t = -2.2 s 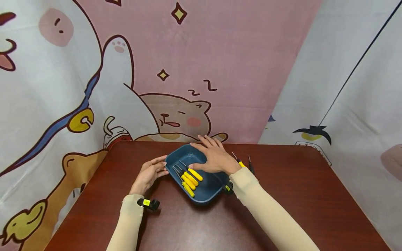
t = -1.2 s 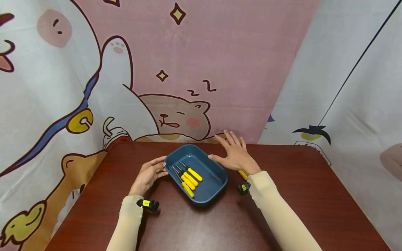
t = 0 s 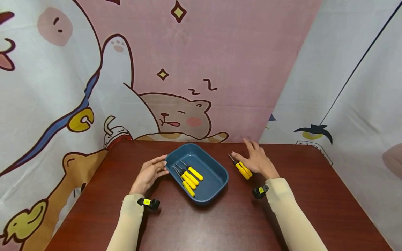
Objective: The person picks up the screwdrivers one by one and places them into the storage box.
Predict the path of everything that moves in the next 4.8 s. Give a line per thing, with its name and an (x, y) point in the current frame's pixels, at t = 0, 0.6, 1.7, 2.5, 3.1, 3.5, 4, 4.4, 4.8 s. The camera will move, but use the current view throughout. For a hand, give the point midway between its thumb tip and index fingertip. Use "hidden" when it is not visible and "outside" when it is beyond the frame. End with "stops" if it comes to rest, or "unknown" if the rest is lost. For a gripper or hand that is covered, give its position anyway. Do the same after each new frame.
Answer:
black-handled screwdriver: (251, 163) (251, 163) (251, 161) (251, 161) (251, 159) (251, 155) (248, 152) (243, 150) (238, 148)
right hand: (243, 146) (253, 154) (256, 163) (257, 164) (257, 161) (256, 158) (253, 154) (248, 152) (243, 149)

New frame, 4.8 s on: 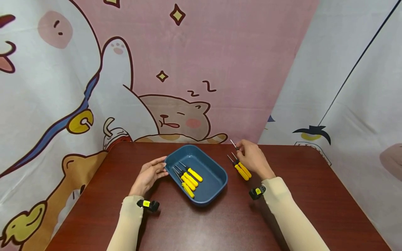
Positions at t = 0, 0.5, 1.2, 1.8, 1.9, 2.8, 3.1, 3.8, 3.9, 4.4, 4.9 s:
black-handled screwdriver: (237, 149) (230, 147) (220, 146) (211, 148) (209, 149) (195, 154) (191, 155) (188, 159) (188, 160) (187, 164) (187, 166)
right hand: (242, 150) (234, 149) (224, 148) (215, 150) (214, 150) (199, 155) (196, 156) (193, 160) (193, 161) (192, 164) (194, 166)

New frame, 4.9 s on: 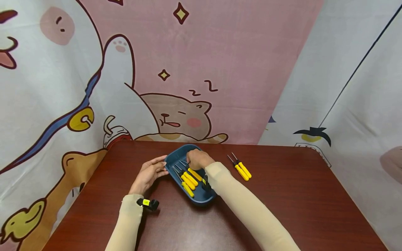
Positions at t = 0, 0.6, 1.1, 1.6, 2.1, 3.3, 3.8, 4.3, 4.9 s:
right hand: (194, 165) (194, 166) (192, 165) (186, 164) (183, 166) unknown

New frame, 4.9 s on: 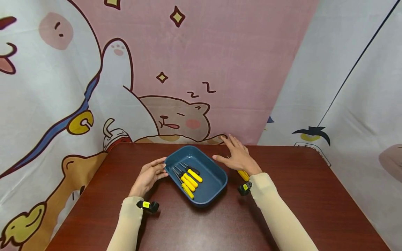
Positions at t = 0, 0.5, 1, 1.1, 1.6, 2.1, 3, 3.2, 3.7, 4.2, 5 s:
yellow-handled screwdriver: (241, 166) (241, 166) (241, 166) (241, 166) (241, 166) (240, 165) (241, 165) (240, 165) (241, 162) (242, 158) (239, 154)
right hand: (223, 147) (231, 149) (238, 153) (240, 154) (243, 160) (244, 163) (243, 164) (243, 164) (245, 162) (246, 158) (243, 154)

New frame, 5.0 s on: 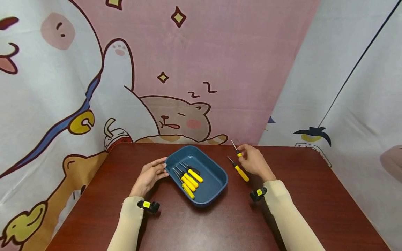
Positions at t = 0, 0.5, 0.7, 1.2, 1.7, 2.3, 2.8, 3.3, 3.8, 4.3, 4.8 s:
yellow-handled screwdriver: (239, 154) (236, 151) (233, 151) (224, 151) (216, 153) (207, 157) (202, 160) (198, 162) (197, 163) (195, 165) (194, 167)
right hand: (244, 155) (239, 151) (236, 150) (227, 151) (218, 152) (210, 156) (204, 160) (200, 162) (198, 163) (197, 164) (196, 166)

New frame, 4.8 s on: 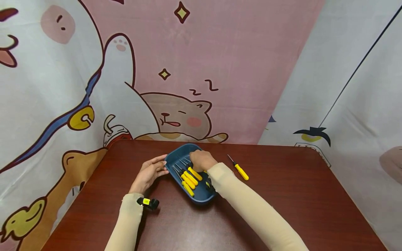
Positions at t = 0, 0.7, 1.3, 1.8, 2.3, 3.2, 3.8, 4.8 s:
right hand: (197, 164) (198, 166) (196, 166) (193, 165) (188, 164) (194, 160) (203, 155) (227, 150)

